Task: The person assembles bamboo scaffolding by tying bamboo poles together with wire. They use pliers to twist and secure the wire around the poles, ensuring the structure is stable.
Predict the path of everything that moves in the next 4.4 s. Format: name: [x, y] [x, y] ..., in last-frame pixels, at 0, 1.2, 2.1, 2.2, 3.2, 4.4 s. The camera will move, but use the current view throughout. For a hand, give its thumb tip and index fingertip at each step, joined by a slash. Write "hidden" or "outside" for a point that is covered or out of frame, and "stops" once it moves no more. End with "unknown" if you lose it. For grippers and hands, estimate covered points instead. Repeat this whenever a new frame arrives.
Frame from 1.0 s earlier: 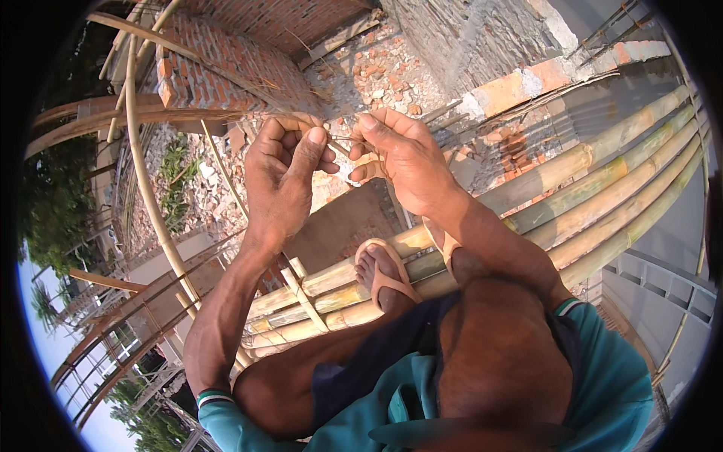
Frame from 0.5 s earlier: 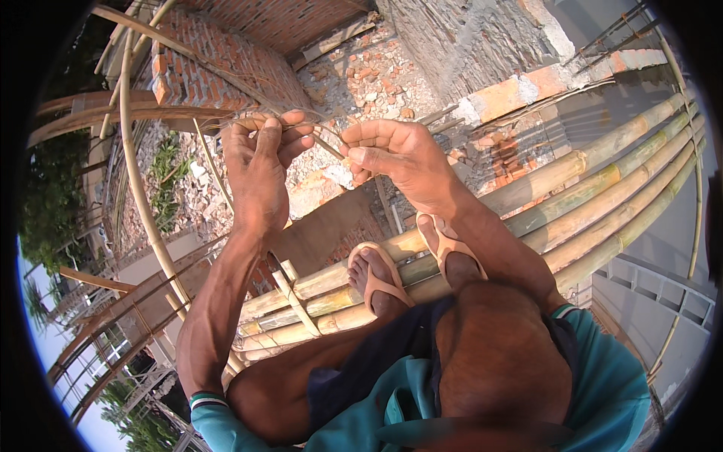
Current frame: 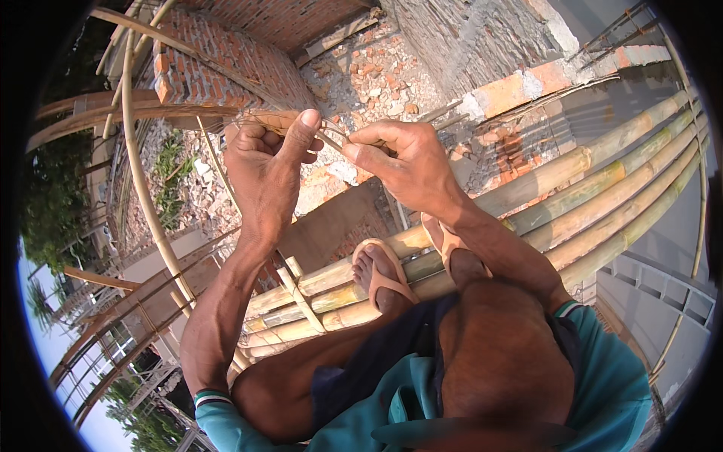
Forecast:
bunch of thin tie wire: [328, 129] [362, 131] [341, 165] [337, 164] [310, 268] [282, 260]
left hand: [313, 119]/[303, 121] [325, 139]/[320, 146] [318, 126]/[332, 126] [322, 132]/[330, 133] [258, 264]/[260, 262] [253, 256]/[261, 247]
right hand: [352, 152]/[352, 147] [372, 131]/[367, 135] [346, 160]/[351, 162] [350, 169]/[354, 172] [339, 274]/[345, 273] [333, 243]/[326, 235]

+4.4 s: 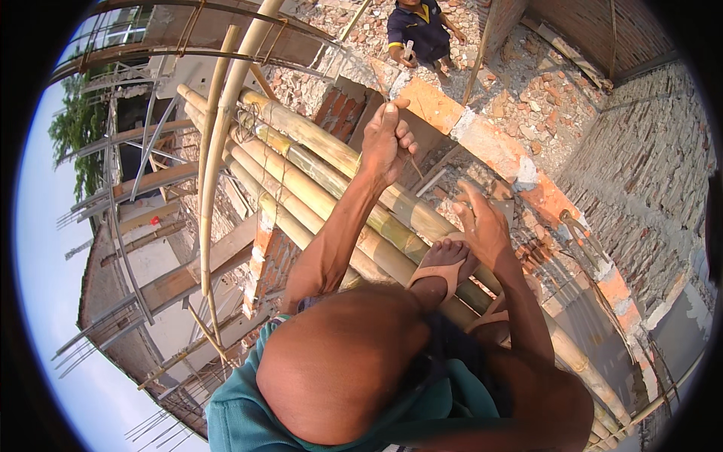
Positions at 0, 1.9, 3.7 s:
long dark machete: hidden [660, 179] [567, 403]
right hand: [465, 206]/[466, 191] [609, 353]/[668, 369] [539, 405]/[533, 403]

